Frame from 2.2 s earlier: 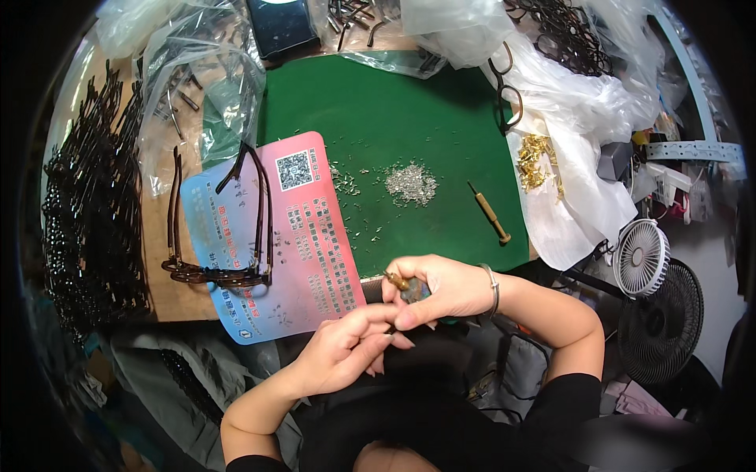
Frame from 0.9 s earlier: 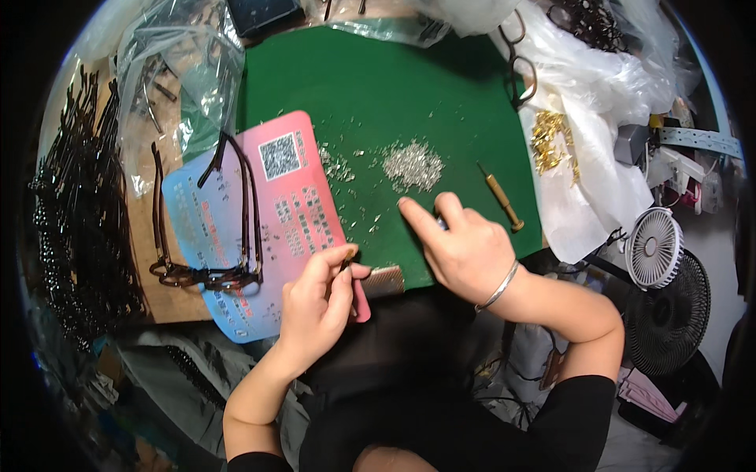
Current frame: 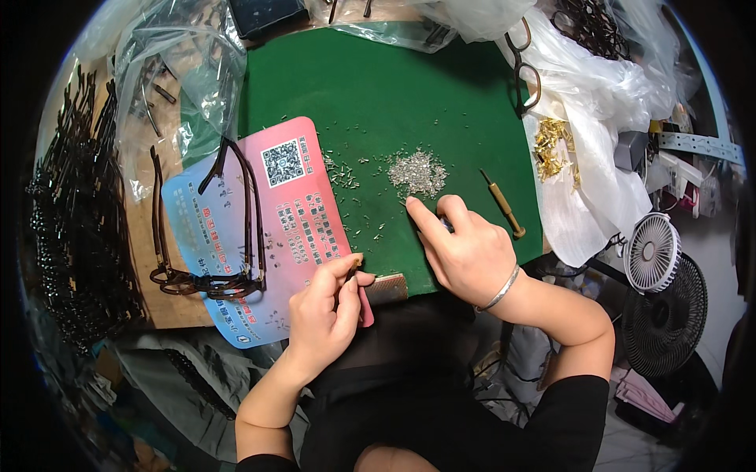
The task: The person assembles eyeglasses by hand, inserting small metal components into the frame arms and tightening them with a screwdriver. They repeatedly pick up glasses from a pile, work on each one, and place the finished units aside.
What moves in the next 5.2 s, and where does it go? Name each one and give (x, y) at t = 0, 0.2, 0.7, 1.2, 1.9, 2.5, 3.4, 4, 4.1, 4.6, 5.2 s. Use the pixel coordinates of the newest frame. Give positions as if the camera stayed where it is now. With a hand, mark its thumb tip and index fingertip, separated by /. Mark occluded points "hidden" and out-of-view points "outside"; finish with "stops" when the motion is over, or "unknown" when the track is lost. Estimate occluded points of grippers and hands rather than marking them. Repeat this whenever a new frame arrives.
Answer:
screwdriver with grey-blue handle and brass tip: (445, 222) (447, 223) (404, 271) (380, 285) (380, 277) (415, 255) (440, 254) (441, 244) (444, 242) (448, 244) (452, 255)
dark temple arm with gold hinge: (352, 277) (352, 277) (348, 276) (356, 269) (357, 265) (399, 154) hidden hidden hidden hidden hidden
bunch of dark temple arms: outside outside outside outside outside outside outside (364, 27) (371, 35) (375, 37) (366, 59)
left hand: (348, 279)/(354, 258) (349, 280)/(355, 259) (351, 281)/(354, 260) (355, 274)/(351, 251) (354, 274)/(356, 251) (398, 162)/(391, 134) outside (392, 70)/(366, 53) (380, 67)/(351, 43) (402, 77)/(388, 57) (368, 280)/(366, 267)
right hand: (434, 240)/(417, 203) (434, 240)/(415, 204) (415, 282)/(394, 254) (389, 299)/(375, 274) (378, 281)/(362, 262) (415, 280)/(409, 244) (424, 265)/(423, 242) (422, 255)/(423, 230) (424, 254)/(424, 228) (428, 255)/(427, 231) (531, 163)/(538, 160)

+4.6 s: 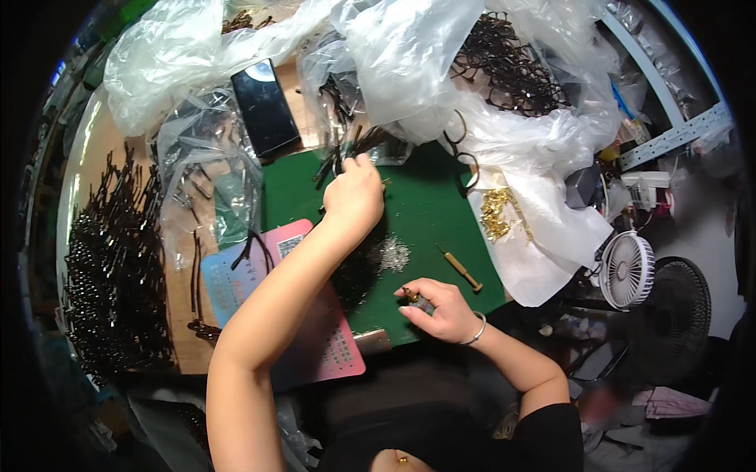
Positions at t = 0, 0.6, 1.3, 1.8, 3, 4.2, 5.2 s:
screwdriver with grey-blue handle and brass tip: (418, 302) (420, 309) (422, 318) (404, 315) (415, 294) (373, 332) (360, 332)
dark temple arm with gold hinge: hidden (345, 306) (391, 344) (384, 349) (356, 325) (350, 326) (346, 319)
bunch of dark temple arms: (348, 153) (343, 175) stops
left hand: (372, 181)/(360, 167) (346, 318)/(346, 311) (385, 352)/(389, 333) (380, 359)/(389, 339) (352, 336)/(355, 310) (349, 339)/(344, 309) (344, 334)/(341, 306)
right hand: (403, 312)/(402, 294) (485, 227)/(491, 223) (405, 342)/(408, 342) (391, 341)/(388, 332) (409, 308)/(389, 284) (367, 336)/(356, 317) (363, 346)/(355, 327)

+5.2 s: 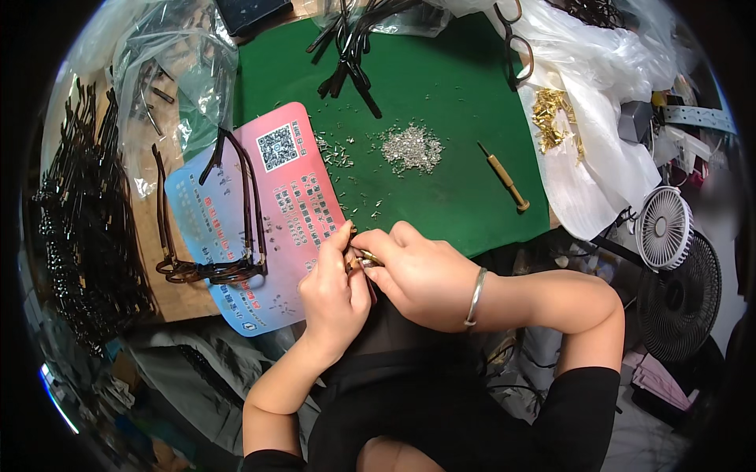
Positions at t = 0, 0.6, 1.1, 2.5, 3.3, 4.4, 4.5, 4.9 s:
screwdriver with grey-blue handle and brass tip: (371, 257) (433, 228) (395, 228) (378, 268) (403, 274) (518, 45) (520, 51) (457, 276)
dark brown eyeglass front frame: (514, 38) (514, 38) (514, 38) (514, 38) (514, 38) (518, 22) (515, 26) (405, 276)
dark temple arm with gold hinge: (352, 267) (340, 312) (350, 306) (347, 287) (342, 273) (352, 328) (340, 331) (344, 290)
dark temple arm with gold hinge: (353, 240) (358, 305) (375, 286) (350, 256) (344, 243) (387, 310) (381, 314) (269, 208)
left hand: (349, 259)/(346, 222) (361, 261)/(374, 237) (386, 287)/(396, 254) (343, 266)/(344, 230) (343, 260)/(338, 221) (353, 271)/(352, 234) (349, 271)/(349, 242) (309, 228)/(307, 225)
right hand: (376, 277)/(364, 250) (417, 250)/(408, 201) (374, 267)/(362, 224) (377, 274)/(355, 263) (399, 297)/(373, 257) (503, 58)/(520, 56) (506, 62)/(521, 59) (439, 294)/(430, 281)

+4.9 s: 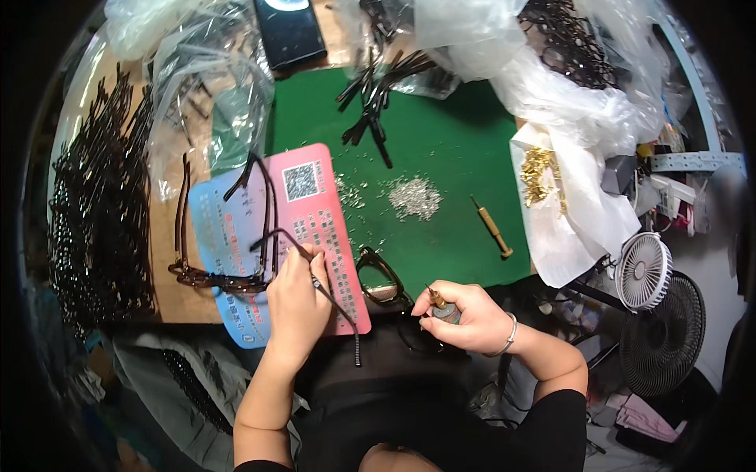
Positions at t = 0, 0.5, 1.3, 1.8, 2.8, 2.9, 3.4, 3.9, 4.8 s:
screwdriver with grey-blue handle and brass tip: (443, 308) (408, 327) (399, 269) (419, 261) (415, 263) (411, 264) (391, 275) (388, 271) (404, 257)
dark brown eyeglass front frame: (399, 303) (356, 303) (357, 322) (344, 326) (347, 327) (346, 329) (338, 325) (343, 327) (334, 272)
dark temple arm with gold hinge: (343, 314) (326, 327) (357, 311) (349, 317) (349, 318) (349, 316) (343, 325) (347, 324) (352, 275)
dark temple arm with gold hinge: (283, 234) (234, 284) (309, 323) (312, 329) (308, 322) (307, 322) (283, 271) (283, 268) (282, 259)
left hand: (317, 256)/(315, 253) (306, 266)/(301, 252) (330, 276)/(338, 257) (329, 279)/(335, 268) (328, 278)/(337, 268) (328, 277)/(337, 267) (326, 278)/(335, 266) (320, 281)/(335, 264) (307, 233)/(318, 213)
right hand: (426, 323)/(420, 311) (392, 342)/(385, 328) (398, 285)/(391, 244) (412, 284)/(392, 256) (408, 280)/(385, 249) (407, 280)/(382, 250) (380, 297)/(356, 279) (382, 295)/(355, 273) (393, 283)/(381, 245)

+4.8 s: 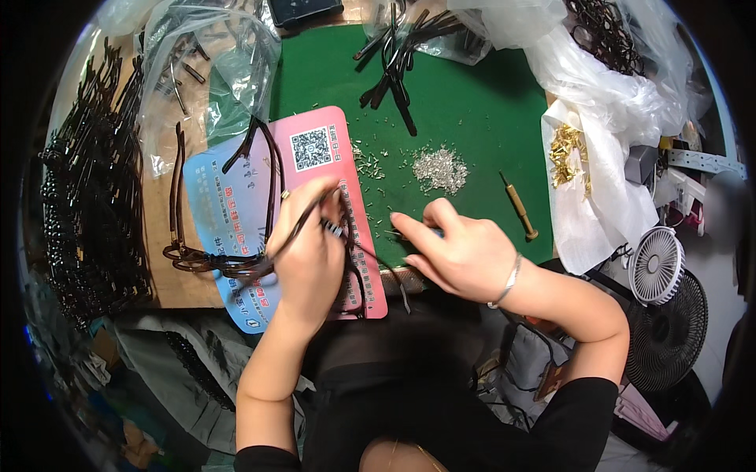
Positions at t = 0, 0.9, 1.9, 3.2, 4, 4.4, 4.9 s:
screwdriver with grey-blue handle and brass tip: (425, 235) (440, 243) (423, 290) (402, 283) (419, 261) (423, 257) (429, 260)
dark brown eyeglass front frame: (351, 254) (339, 233) (343, 231) (346, 227) (222, 266) (267, 280) (256, 276)
dark temple arm with gold hinge: (369, 254) (351, 377) (328, 362) (335, 360) (171, 219) (192, 219) hidden
dark temple arm with gold hinge: (289, 236) (300, 184) (270, 153) (285, 146) (281, 191) (304, 194) (300, 196)
left hand: (318, 206)/(332, 183) (359, 315)/(360, 308) (357, 301)/(355, 298) (362, 300)/(357, 301) (286, 298)/(268, 281) (295, 274)/(252, 220) (253, 130)/(235, 132)
right hand: (412, 263)/(401, 220) (433, 258)/(408, 231) (415, 307)/(391, 290) (396, 305)/(382, 280) (425, 275)/(410, 247) (423, 271)/(413, 247) (422, 277)/(417, 249)

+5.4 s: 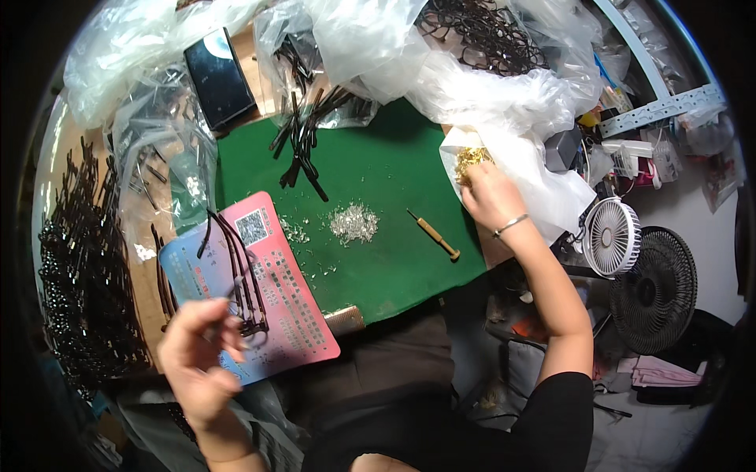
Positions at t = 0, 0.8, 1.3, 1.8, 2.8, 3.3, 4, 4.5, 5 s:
screwdriver with grey-blue handle and brass tip: (373, 300) (391, 300) (363, 304) (348, 280) (395, 260) (395, 258) (337, 319) (337, 314) (354, 308)
dark temple arm with gold hinge: (224, 330) (354, 346) (347, 345) (307, 332) (324, 315) (315, 317) (316, 311) (317, 310) (316, 305)
left hand: (230, 350)/(218, 314) (353, 353)/(355, 332) (350, 350)/(353, 330) (313, 340)/(312, 319) (320, 319)/(321, 301) (309, 320)/(313, 301) (319, 316)/(316, 299) stops
right hand: (465, 188)/(471, 183) (366, 330)/(372, 325) (348, 341)/(353, 324) (342, 304)/(342, 266) (386, 275)/(369, 249) (390, 274)/(366, 246) (346, 332)/(334, 314) (340, 323)/(330, 312) (344, 331)/(327, 310)

